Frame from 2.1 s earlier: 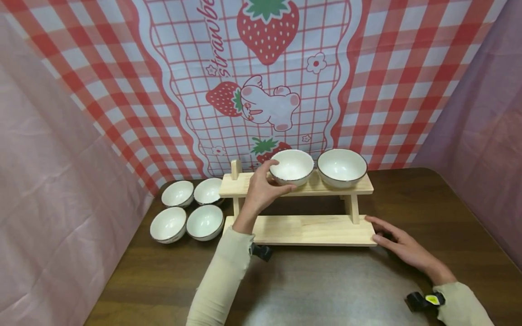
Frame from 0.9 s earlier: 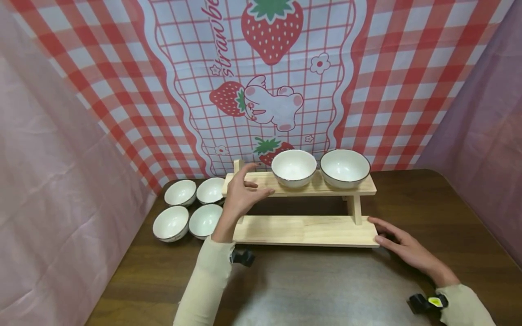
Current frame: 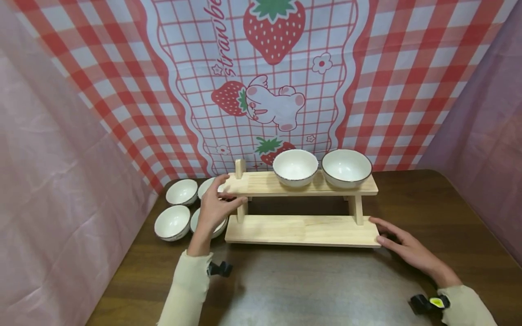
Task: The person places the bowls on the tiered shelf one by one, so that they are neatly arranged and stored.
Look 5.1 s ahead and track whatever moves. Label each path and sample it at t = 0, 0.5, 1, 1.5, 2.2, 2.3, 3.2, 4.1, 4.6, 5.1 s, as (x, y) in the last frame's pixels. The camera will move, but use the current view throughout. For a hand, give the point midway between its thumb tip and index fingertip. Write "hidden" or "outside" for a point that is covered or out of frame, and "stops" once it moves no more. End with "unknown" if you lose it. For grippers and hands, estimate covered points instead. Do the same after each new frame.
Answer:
left hand: (243, 186) (230, 190) (217, 193) (209, 199) (197, 207) (195, 208) (178, 223) (174, 233) stops

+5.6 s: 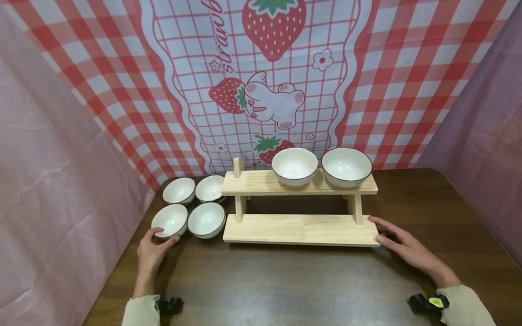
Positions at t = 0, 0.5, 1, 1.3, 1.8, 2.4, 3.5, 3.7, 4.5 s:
white bowl with dark rim: (170, 222) (170, 221) (169, 222) (168, 223) (167, 222) (167, 217) (179, 204) (180, 202) (196, 190)
left hand: (176, 233) (176, 236) (175, 236) (174, 237) (172, 236) (172, 231) (181, 220) (183, 217) (195, 205)

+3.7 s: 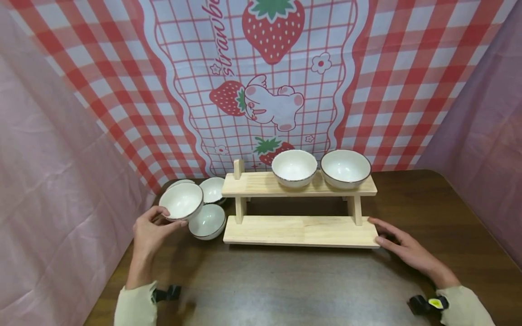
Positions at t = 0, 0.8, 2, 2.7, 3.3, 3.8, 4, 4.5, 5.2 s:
white bowl with dark rim: (181, 202) (196, 191) (222, 179) (234, 176) (241, 175) (244, 174) stops
left hand: (183, 218) (196, 206) (221, 194) (233, 191) (240, 189) (242, 187) (243, 186) (243, 186) (243, 178)

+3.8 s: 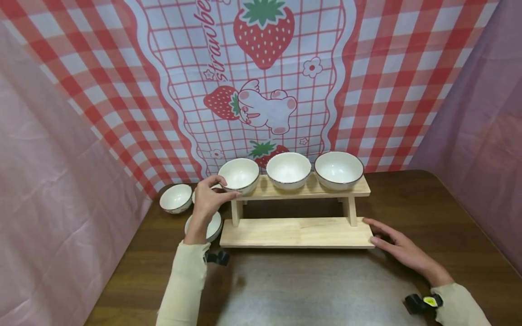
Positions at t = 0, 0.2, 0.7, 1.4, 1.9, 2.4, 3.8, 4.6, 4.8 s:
left hand: (237, 190) (238, 189) (238, 189) (238, 181) (235, 181) (220, 187) (197, 218) (192, 223) (193, 226)

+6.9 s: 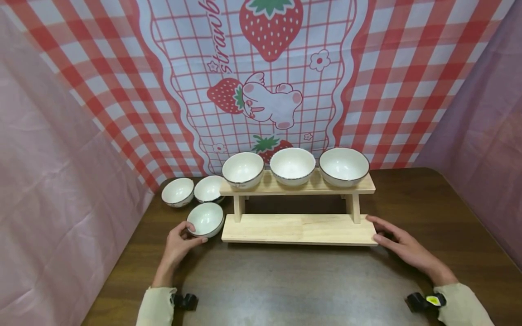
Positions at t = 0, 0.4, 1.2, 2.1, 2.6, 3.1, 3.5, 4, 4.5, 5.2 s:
white bowl with dark rim: (206, 220) (206, 220) (203, 220) (203, 220) (209, 221) (220, 220) (232, 219) (248, 217) (260, 215) (281, 216)
left hand: (206, 234) (206, 234) (203, 234) (202, 235) (208, 236) (217, 237) (228, 234) (243, 232) (254, 230) (273, 230)

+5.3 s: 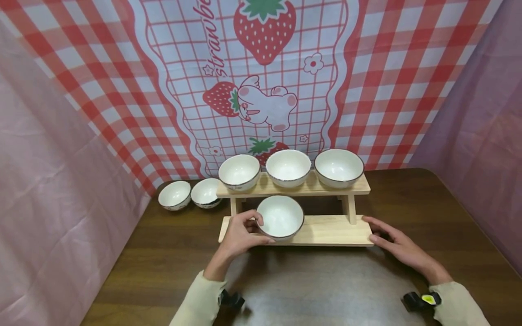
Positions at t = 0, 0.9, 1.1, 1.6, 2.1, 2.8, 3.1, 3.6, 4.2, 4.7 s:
white bowl with dark rim: (280, 217) (312, 218) (318, 220) (328, 220) (339, 222) (344, 222) stops
left hand: (272, 232) (302, 232) (308, 233) (318, 234) (329, 237) (336, 236) (338, 236) (341, 232) (330, 228) (310, 225)

